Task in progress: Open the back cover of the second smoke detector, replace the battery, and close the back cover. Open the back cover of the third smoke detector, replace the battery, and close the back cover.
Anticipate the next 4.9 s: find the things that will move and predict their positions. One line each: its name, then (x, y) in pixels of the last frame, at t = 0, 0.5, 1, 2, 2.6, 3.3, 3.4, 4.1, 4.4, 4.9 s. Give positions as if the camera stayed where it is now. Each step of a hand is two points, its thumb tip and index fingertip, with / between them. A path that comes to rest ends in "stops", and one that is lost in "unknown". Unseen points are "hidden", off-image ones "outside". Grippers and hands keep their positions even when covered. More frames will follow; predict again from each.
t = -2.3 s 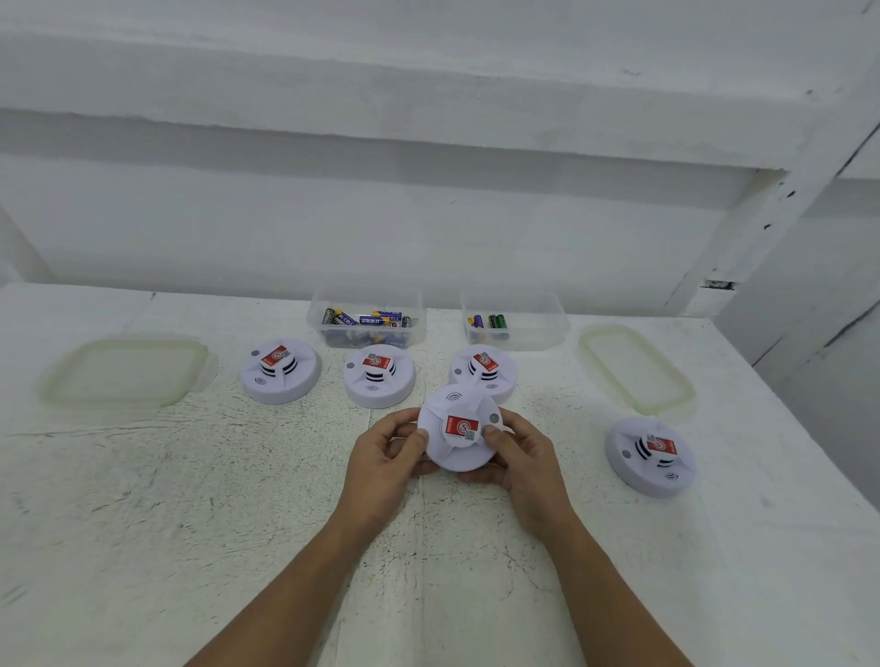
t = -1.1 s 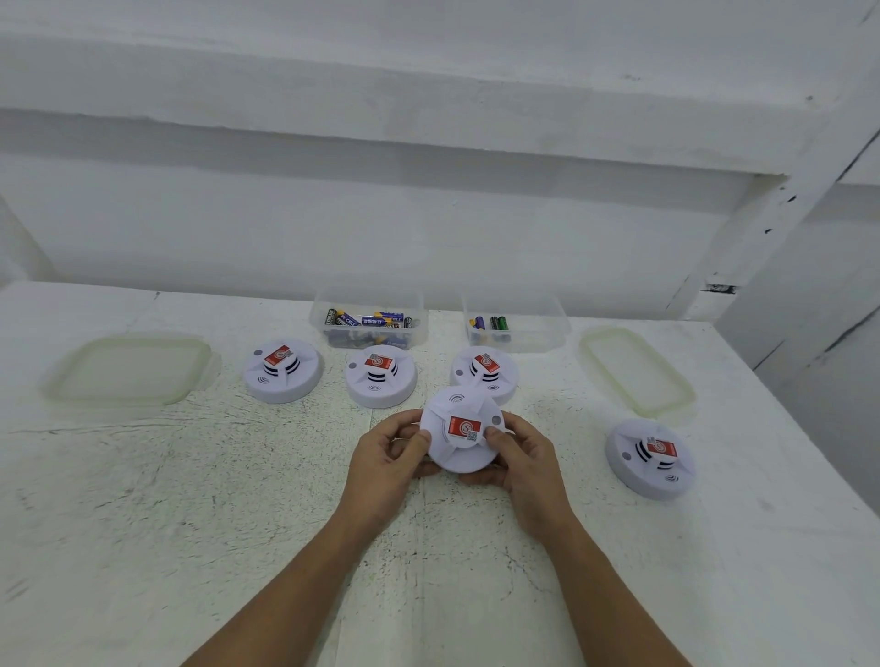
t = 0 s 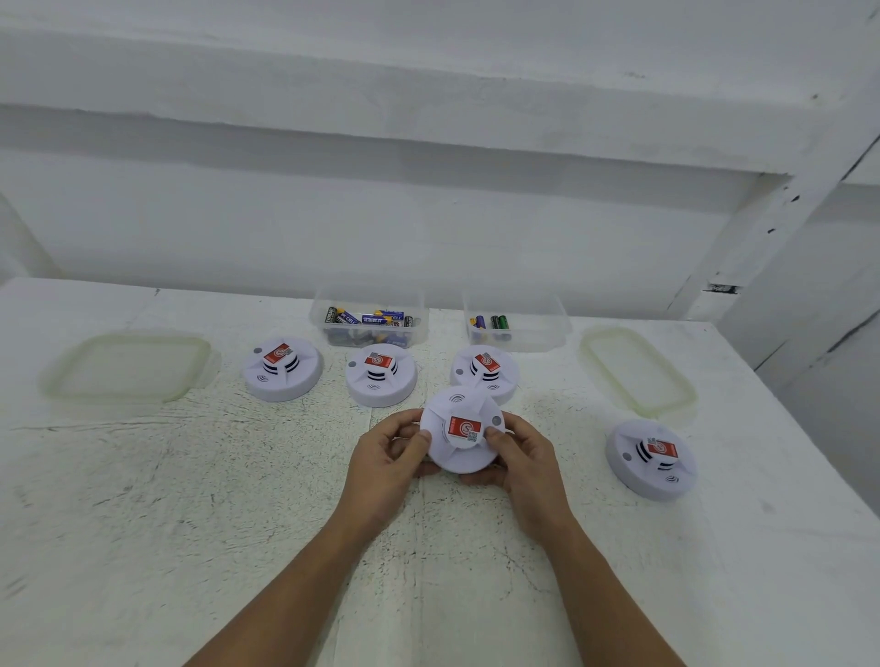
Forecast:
white round smoke detector: (462, 429) (462, 430) (465, 424) (563, 370) (561, 376) (565, 375) stops
white round smoke detector: (485, 373) (485, 373) (485, 373) (485, 373) (485, 373) (485, 373) (485, 373) (485, 373) (485, 372) (455, 425)
left hand: (424, 432)/(432, 413) (425, 434)/(433, 415) (441, 418)/(438, 397) (574, 384)/(568, 370) (571, 382)/(564, 372) (572, 386)/(560, 362) (572, 389)/(561, 358) (464, 374)/(463, 382) (467, 370)/(461, 371) (436, 429)/(428, 406)
right hand: (489, 428)/(475, 412) (488, 427)/(476, 412) (490, 420)/(472, 406) (600, 370)/(595, 372) (603, 374)/(604, 378) (611, 378)/(618, 372) (616, 375)/(618, 366) (506, 388)/(508, 388) (508, 369)/(513, 358) (481, 428)/(480, 421)

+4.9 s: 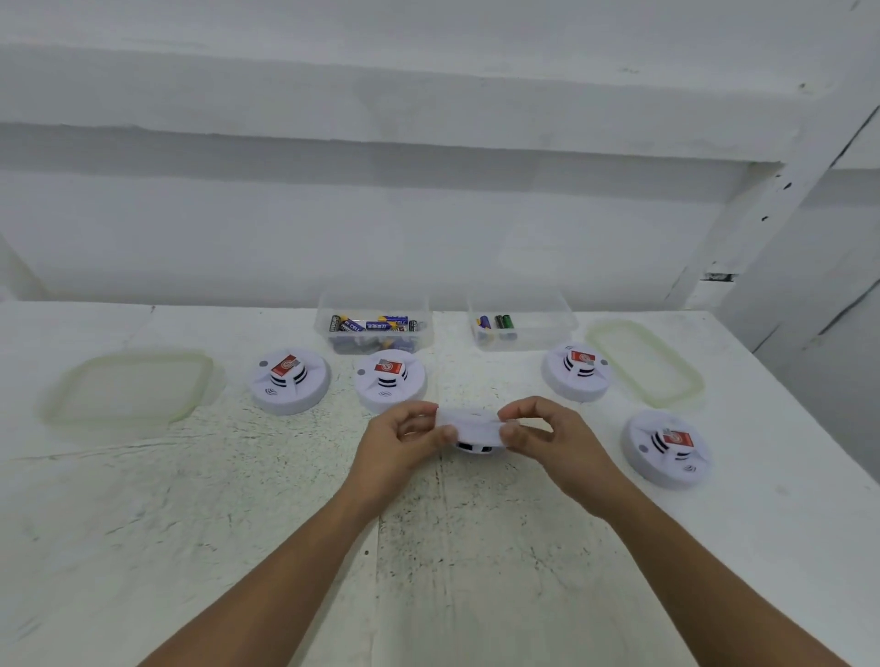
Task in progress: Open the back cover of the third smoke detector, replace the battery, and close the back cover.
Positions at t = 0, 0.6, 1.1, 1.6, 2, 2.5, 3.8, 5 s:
white round smoke detector: (472, 429) (459, 453) (442, 458) stops
white back cover plate: hidden (447, 449) (420, 451) (425, 449) (430, 446) (446, 447) (532, 414) (541, 409)
red battery: hidden hidden hidden hidden hidden hidden (445, 454) (442, 430)
left hand: (455, 434)/(443, 411) (455, 508)/(440, 408) (452, 511)/(435, 413) (454, 509)/(440, 415) (455, 509)/(443, 413) (456, 515)/(439, 424) (466, 510)/(443, 419) (468, 504)/(443, 418)
right hand: (500, 430)/(498, 423) (468, 490)/(465, 448) (452, 462)/(441, 440) (464, 467)/(438, 430) (462, 458)/(427, 417) (460, 467)/(449, 453) (534, 420)/(534, 400) (434, 441)/(440, 428)

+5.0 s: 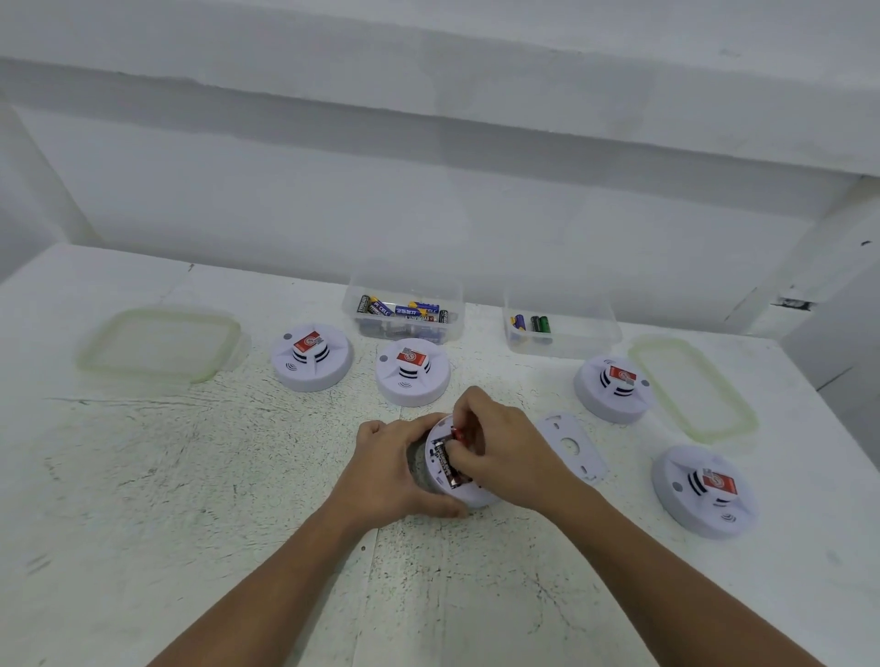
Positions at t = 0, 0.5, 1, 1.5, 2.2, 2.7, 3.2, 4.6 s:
white round smoke detector: (461, 462) (469, 452) (469, 445) (468, 447) (464, 452) (461, 453) (459, 453) (470, 444)
red battery: (459, 435) (566, 307) (548, 321) stops
black battery: (447, 465) (447, 465) (447, 465) (447, 465) (447, 465) (447, 455) (451, 455) (562, 323)
right hand: (450, 442)/(458, 430) (557, 302)/(568, 293) (556, 313)/(557, 310) (576, 305)/(570, 307) (458, 460)/(447, 451) (463, 464)/(467, 470) (471, 483)/(462, 470) (575, 317)/(575, 311)

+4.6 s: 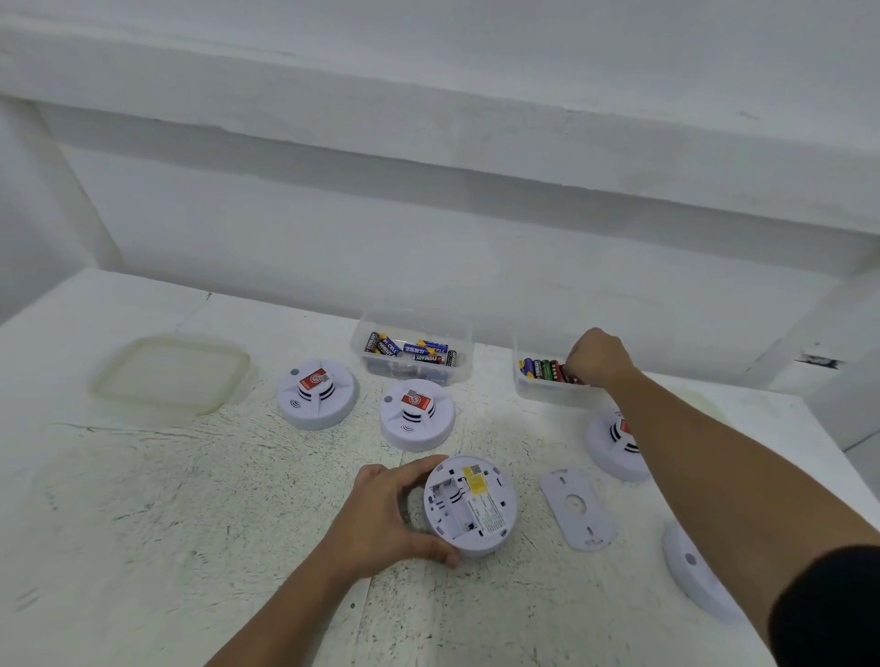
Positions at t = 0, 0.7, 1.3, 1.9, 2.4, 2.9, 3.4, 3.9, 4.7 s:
white round smoke detector: (469, 505) (461, 504) (370, 495) (336, 485) stops
black and silver battery: hidden hidden hidden hidden (378, 322) (356, 391) (325, 485) (322, 493) (318, 494)
left hand: (465, 568)/(461, 463) (466, 569)/(459, 462) (360, 561)/(359, 466) (333, 544)/(337, 448) (331, 541)/(326, 446) (327, 546)/(329, 449) (330, 542)/(333, 450) (315, 542)/(325, 451) (314, 533)/(324, 445)
right hand: (586, 367)/(585, 362) (589, 353)/(584, 357) (398, 484)/(404, 456) (390, 327)/(383, 322) (370, 327)/(375, 313) (357, 394)/(352, 384) (330, 489)/(327, 482) (325, 510)/(311, 487) (325, 507)/(313, 486)

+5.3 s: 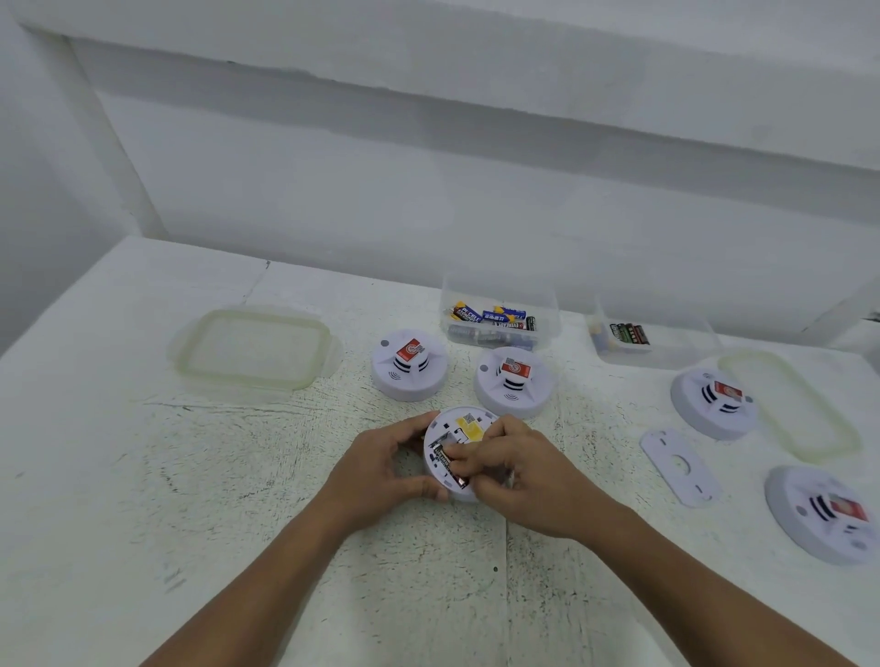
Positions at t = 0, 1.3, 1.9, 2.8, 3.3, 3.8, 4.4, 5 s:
white round smoke detector: (463, 451) (470, 450) (470, 455) (467, 455) (465, 455) (465, 455) (466, 455) (550, 477)
black and silver battery: hidden (476, 317) (466, 409) (459, 445) (459, 452) (459, 451) (459, 449) (536, 463)
left hand: (449, 500)/(451, 416) (453, 497)/(453, 413) (454, 505)/(453, 418) (483, 501)/(468, 419) (482, 497)/(464, 418) (481, 500)/(459, 420) (482, 503)/(461, 420) (561, 519)/(526, 428)
right hand: (472, 475)/(444, 461) (463, 302)/(458, 296) (457, 410)/(458, 397) (452, 449)/(452, 433) (447, 436)/(450, 438) (449, 443)/(466, 437) (451, 442)/(470, 443) (635, 431)/(637, 441)

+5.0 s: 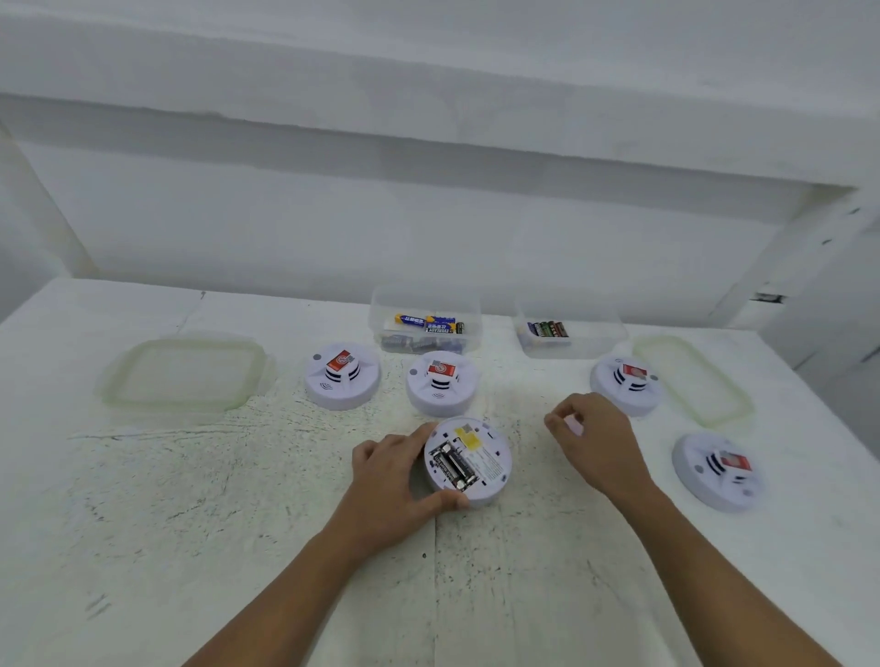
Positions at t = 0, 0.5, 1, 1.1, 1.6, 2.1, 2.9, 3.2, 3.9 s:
white round smoke detector: (467, 461) (527, 461) stops
white back cover plate: (573, 425) (609, 436) (605, 433) (590, 448) (563, 463) (558, 460) (554, 454) (553, 455) (559, 458)
left hand: (473, 495)/(448, 420) (539, 501)/(497, 415) (549, 511)/(504, 416) (552, 513)/(506, 418) (538, 511)/(509, 419) (536, 506)/(505, 417) (535, 507)/(497, 416) (536, 510)/(498, 419) (534, 500)/(501, 417)
right hand: (549, 414)/(552, 422) (589, 446)/(611, 458) (562, 451)/(572, 445) (551, 465)/(553, 453) (540, 473)/(533, 463) (544, 473)/(534, 467) (526, 478)/(502, 432) (522, 471)/(506, 425) (559, 501)/(527, 460)

